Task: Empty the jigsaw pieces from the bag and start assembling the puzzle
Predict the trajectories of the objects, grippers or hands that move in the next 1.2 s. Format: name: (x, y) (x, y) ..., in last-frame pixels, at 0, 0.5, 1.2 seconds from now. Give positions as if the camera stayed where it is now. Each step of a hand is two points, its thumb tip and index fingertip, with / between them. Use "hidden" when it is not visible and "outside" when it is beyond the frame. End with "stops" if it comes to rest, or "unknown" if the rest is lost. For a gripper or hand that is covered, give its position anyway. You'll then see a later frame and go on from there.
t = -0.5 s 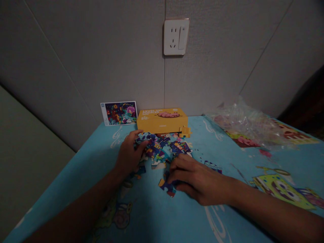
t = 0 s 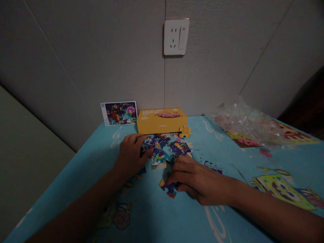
left hand: (151, 148)/(148, 137) (157, 162)/(158, 149) (151, 164)/(158, 150)
right hand: (177, 189)/(165, 186) (176, 191)/(167, 184) (175, 164)/(171, 149)

